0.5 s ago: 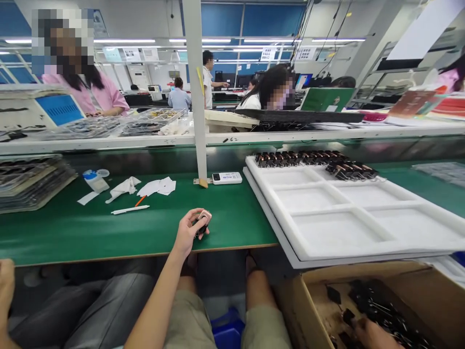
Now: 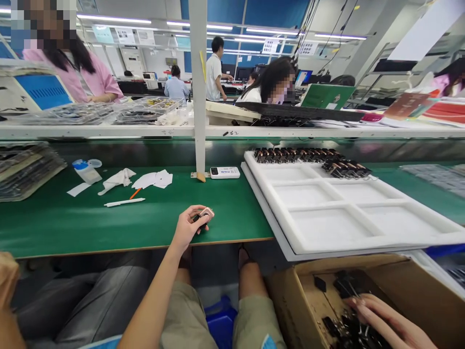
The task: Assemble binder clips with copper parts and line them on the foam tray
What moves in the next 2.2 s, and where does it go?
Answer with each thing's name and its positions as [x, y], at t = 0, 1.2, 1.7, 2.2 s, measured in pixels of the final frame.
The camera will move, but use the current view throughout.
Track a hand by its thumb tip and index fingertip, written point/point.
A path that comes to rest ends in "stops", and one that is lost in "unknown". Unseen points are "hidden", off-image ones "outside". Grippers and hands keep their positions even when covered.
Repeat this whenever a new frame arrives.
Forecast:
copper square part with black binder clip: [205, 216] [209, 222] [212, 222] [311, 171]
black binder clip: [347, 287] [225, 222] [224, 222] [327, 181]
left hand: [211, 215]/[206, 209] [215, 222]/[217, 215] [217, 224]/[218, 217] unknown
right hand: [354, 303]/[353, 309] [231, 217]/[224, 219] [228, 219]/[221, 218] [327, 185]/[325, 184]

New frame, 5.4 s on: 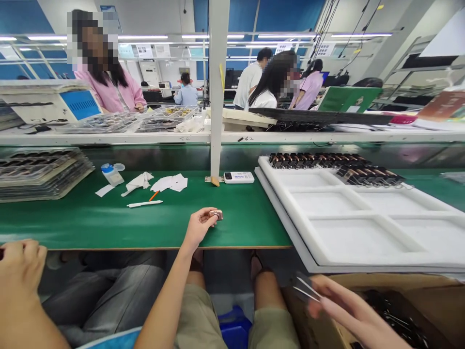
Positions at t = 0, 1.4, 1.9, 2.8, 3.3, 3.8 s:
black binder clip: hidden [226, 220] [221, 219] [210, 218] stops
black binder clip: hidden hidden hidden [390, 315] [246, 213] [233, 221]

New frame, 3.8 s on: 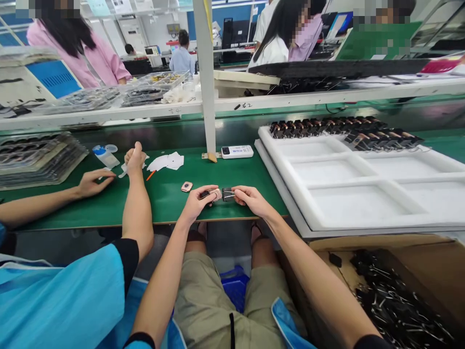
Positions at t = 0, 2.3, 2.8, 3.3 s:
copper square part: [187, 186] hidden hidden [212, 192]
right hand: [233, 191]/[230, 194] [425, 291]/[433, 290] [418, 299]/[429, 305] [454, 295]/[425, 277]

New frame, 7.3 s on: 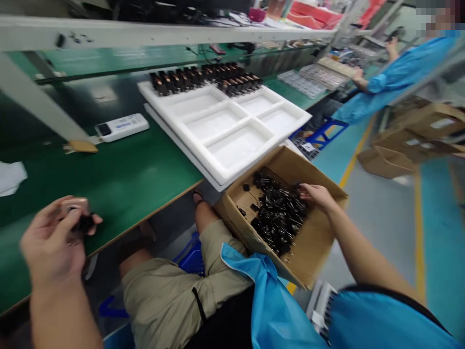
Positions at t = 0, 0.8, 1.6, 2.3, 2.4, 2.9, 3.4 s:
copper square part: hidden [93, 217] [109, 221] [173, 109] [196, 84] [219, 87] [221, 89]
black binder clip: hidden [73, 231] [89, 232] [157, 107] [183, 83] [210, 86] [211, 88]
black binder clip: hidden [126, 208] [124, 212] [189, 111] [210, 89] hidden hidden

